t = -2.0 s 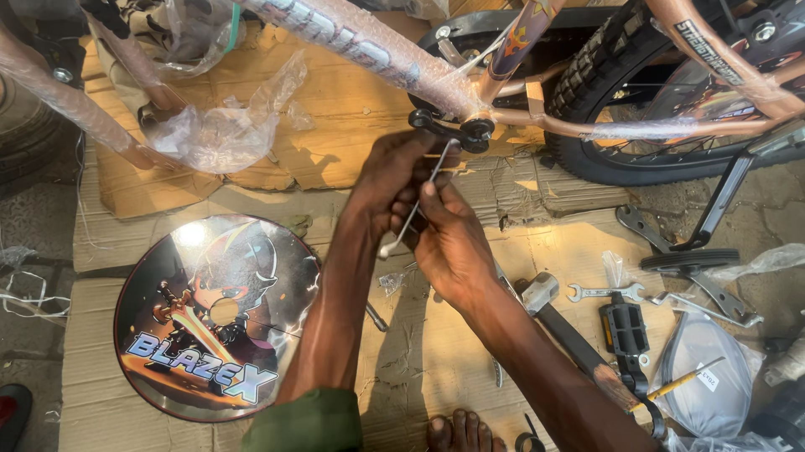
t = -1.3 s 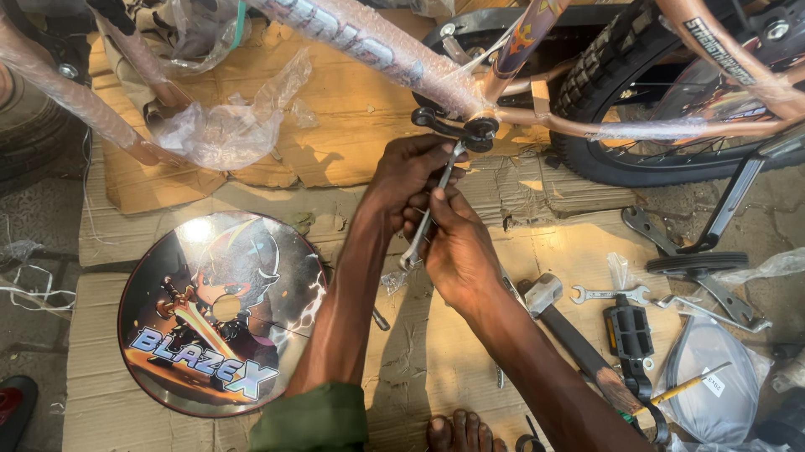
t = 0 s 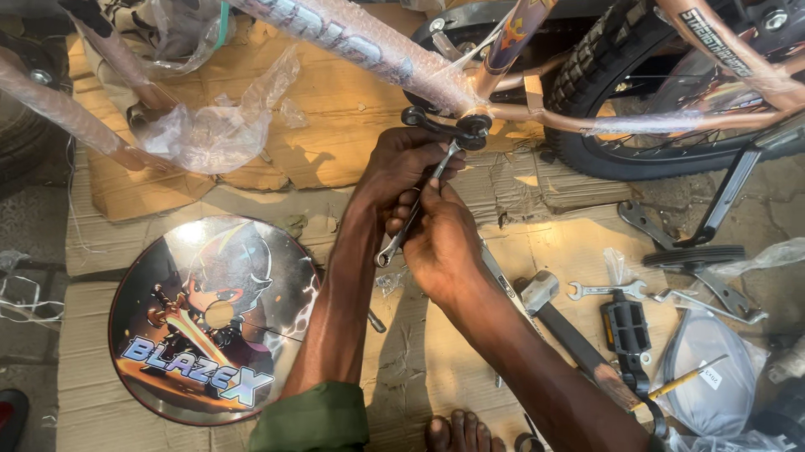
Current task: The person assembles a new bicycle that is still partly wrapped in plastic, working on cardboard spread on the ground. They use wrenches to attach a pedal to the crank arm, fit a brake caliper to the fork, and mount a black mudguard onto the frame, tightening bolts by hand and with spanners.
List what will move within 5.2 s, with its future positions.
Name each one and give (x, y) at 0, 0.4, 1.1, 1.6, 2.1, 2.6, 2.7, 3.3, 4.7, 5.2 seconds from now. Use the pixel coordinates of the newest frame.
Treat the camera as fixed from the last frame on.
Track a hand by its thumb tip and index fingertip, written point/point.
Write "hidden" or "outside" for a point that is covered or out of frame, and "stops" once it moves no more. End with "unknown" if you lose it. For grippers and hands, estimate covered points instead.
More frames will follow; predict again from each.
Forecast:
silver combination spanner: (418, 205) (469, 177) (504, 277) (395, 308) outside stops
black pedal with orange reflectors: (624, 326) (624, 326) (624, 326) (624, 326) (592, 322) (600, 340) (594, 343) (436, 214) (468, 154) (476, 172)
black crank arm: (438, 126) (445, 120) (440, 186) (357, 110) (342, 72) (373, 148) (374, 153) (443, 141) (534, 134) (540, 146)
left hand: (444, 152)/(454, 148) (437, 109)/(461, 146) (453, 185)/(458, 202) (376, 92)/(391, 103) (359, 57)/(334, 53) (393, 150)/(368, 135) (395, 156)/(369, 141) (390, 137)/(403, 151) (439, 110)/(494, 151) (506, 150)/(517, 157)
right hand: (430, 185)/(422, 187) (462, 196)/(463, 200) (464, 235)/(471, 258) (396, 283)/(401, 274) (567, 339)/(619, 327) (588, 424)/(662, 374) (587, 428)/(662, 379) (461, 272)/(456, 236) (476, 228)/(499, 186) (549, 252)/(548, 222)

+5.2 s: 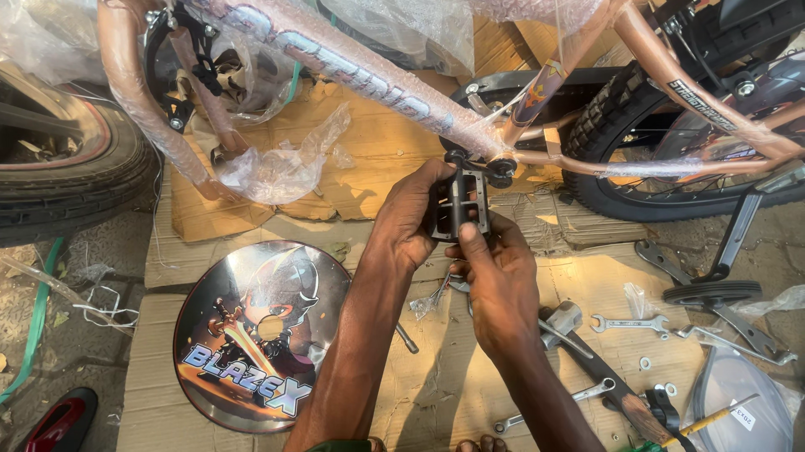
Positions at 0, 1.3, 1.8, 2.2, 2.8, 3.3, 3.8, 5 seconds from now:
black pedal with orange reflectors: (460, 205) (482, 179) (476, 186) (474, 169) (467, 163) (452, 139) (452, 147) (424, 171)
long flat pedal wrench: (707, 299) (707, 299) (707, 299) (707, 299) (707, 299) (707, 299) (707, 299) (795, 325)
black crank arm: (478, 167) (499, 150) (494, 152) (492, 145) (475, 124) (475, 112) (476, 126) (451, 146)
left hand: (445, 164)/(457, 171) (442, 131)/(470, 157) (466, 149)/(473, 159) (457, 142)/(479, 141) (478, 123)/(443, 144) (434, 101)/(455, 114) (429, 117)/(455, 118) (409, 138)/(421, 149)
right hand: (469, 229)/(479, 217) (464, 211)/(487, 188) (460, 233)/(464, 196) (461, 205)/(489, 179) (478, 248)/(490, 227) (486, 304)/(525, 266) (519, 338)/(535, 313) (774, 336)/(780, 339)

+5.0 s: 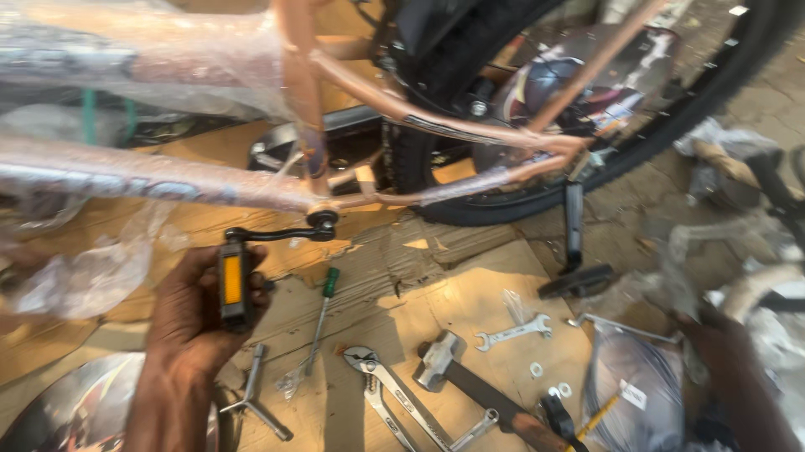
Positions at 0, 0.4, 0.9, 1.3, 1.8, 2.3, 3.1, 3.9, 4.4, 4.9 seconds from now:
black pedal with orange reflectors: (235, 285) (246, 277) (259, 258) (270, 251) (273, 247) (280, 250) hidden hidden (261, 249) (278, 240)
long flat pedal wrench: (686, 320) (657, 301) (484, 267) (479, 246) (389, 189) (335, 121) outside outside outside (376, 182)
black crank arm: (280, 234) (283, 229) (290, 216) (296, 209) hidden hidden hidden hidden hidden (270, 208)
left hand: (217, 244)/(246, 245) (228, 234)/(243, 241) (244, 213)/(257, 227) (250, 211)/(263, 221) (293, 232)/(271, 232) (288, 234)/(275, 224) (283, 231)/(267, 204) (280, 229)/(291, 209) (264, 222)/(261, 200) (286, 223)/(270, 198)
right hand: (679, 320)/(686, 320) (642, 300)/(633, 296) (452, 248)/(456, 235) (475, 218)/(452, 222) (438, 155)/(407, 167) (326, 89)/(336, 116) outside/(10, 228) (155, 203)/(160, 193) outside (404, 149)/(407, 145)

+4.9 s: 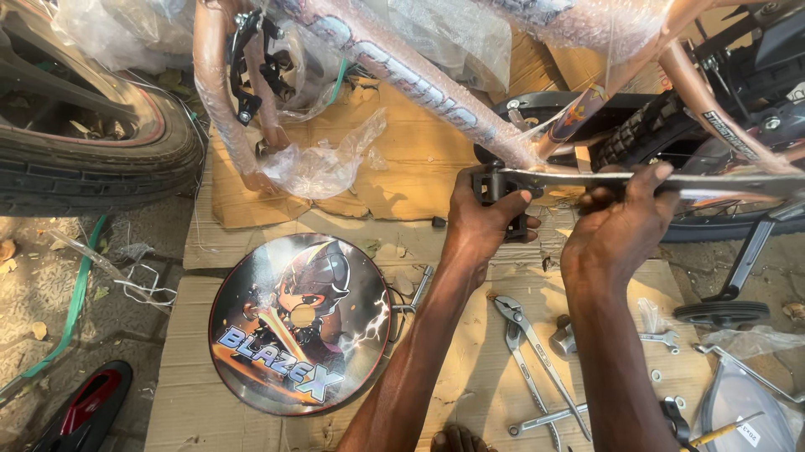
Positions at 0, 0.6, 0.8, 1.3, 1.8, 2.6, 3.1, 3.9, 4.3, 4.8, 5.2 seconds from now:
long flat pedal wrench: (642, 183) (413, 208) (354, 202) (657, 151) (660, 173) (368, 197) (653, 143) (537, 92) (398, 206) (657, 123) (648, 162)
left hand: (526, 193)/(497, 168) (509, 184)/(521, 179) (516, 189)/(511, 177) (521, 196)/(493, 170) (520, 198)/(494, 178) (508, 194)/(510, 187) (517, 196)/(497, 176) (516, 196)/(500, 180) (495, 184)/(506, 176) (513, 201)/(495, 184) (517, 195)/(496, 178)
right hand: (669, 164)/(652, 160) (381, 218)/(387, 217) (342, 214)/(349, 206) (688, 125)/(683, 120) (684, 146)/(660, 150) (351, 206)/(359, 199) (700, 121)/(671, 118) (505, 90)/(517, 97) (372, 224)/(382, 229) (704, 115)/(661, 120) (675, 142)/(642, 142)

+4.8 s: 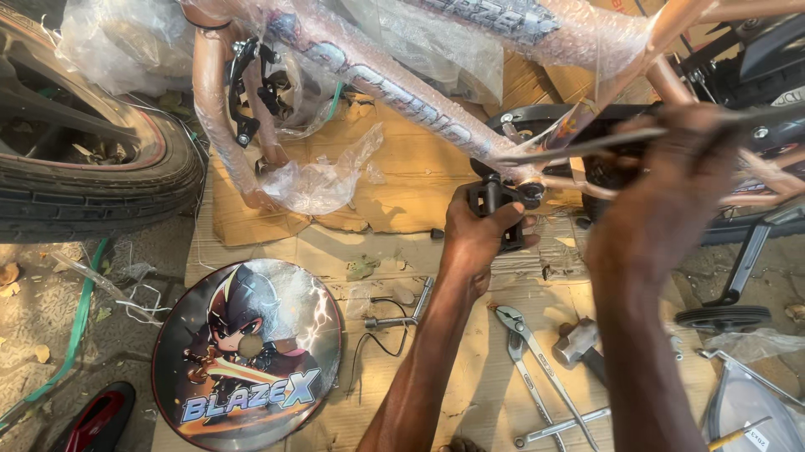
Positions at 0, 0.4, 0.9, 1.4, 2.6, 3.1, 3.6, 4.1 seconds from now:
long flat pedal wrench: (654, 134) (647, 170) (400, 202) (523, 128) (560, 111) (404, 219) (438, 124) (649, 181)
left hand: (516, 210)/(498, 194) (520, 205)/(498, 188) (499, 199)/(505, 183) (517, 199)/(501, 183) (518, 210)/(507, 198) (495, 209)/(507, 191) (521, 205)/(506, 193) (511, 215)/(490, 198)
right hand: (699, 126)/(658, 131) (672, 150)/(640, 151) (373, 210)/(379, 210) (492, 140)/(486, 148) (513, 80)/(525, 114) (373, 227)/(376, 230) (406, 140)/(397, 132) (708, 153)/(656, 185)

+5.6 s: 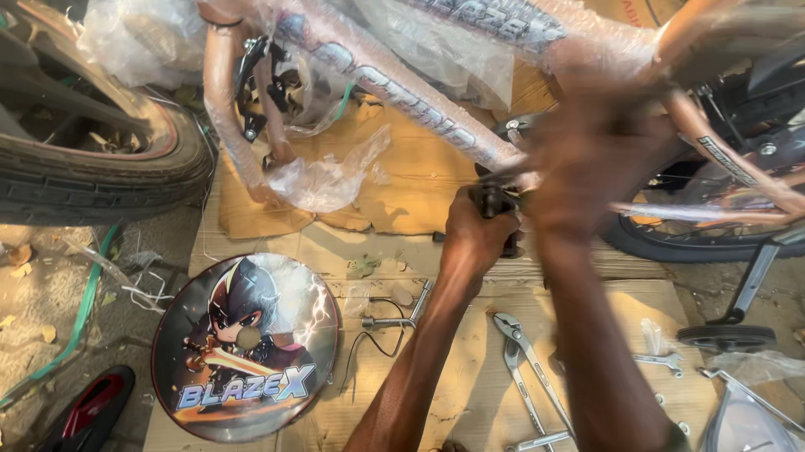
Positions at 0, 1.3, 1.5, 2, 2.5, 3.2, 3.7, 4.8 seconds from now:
black pedal with orange reflectors: (496, 216) (496, 219) (495, 218) (496, 219) (483, 226) (475, 229) (471, 238) (471, 238)
long flat pedal wrench: (616, 107) (642, 179) (644, 175) (631, 155) (609, 130) (678, 217) (621, 431) hidden
left hand: (520, 215)/(502, 195) (519, 207)/(498, 197) (517, 207)/(498, 202) (512, 209)/(490, 204) (503, 216)/(487, 210) (497, 216)/(491, 213) (292, 140)/(314, 148) (257, 96)/(235, 87)
right hand: (584, 74)/(568, 110) (645, 138)/(659, 175) (648, 125)/(662, 166) (618, 105)/(632, 113) (569, 97)/(574, 112) (703, 152)/(692, 195) (565, 397)/(583, 393) (623, 309)/(640, 296)

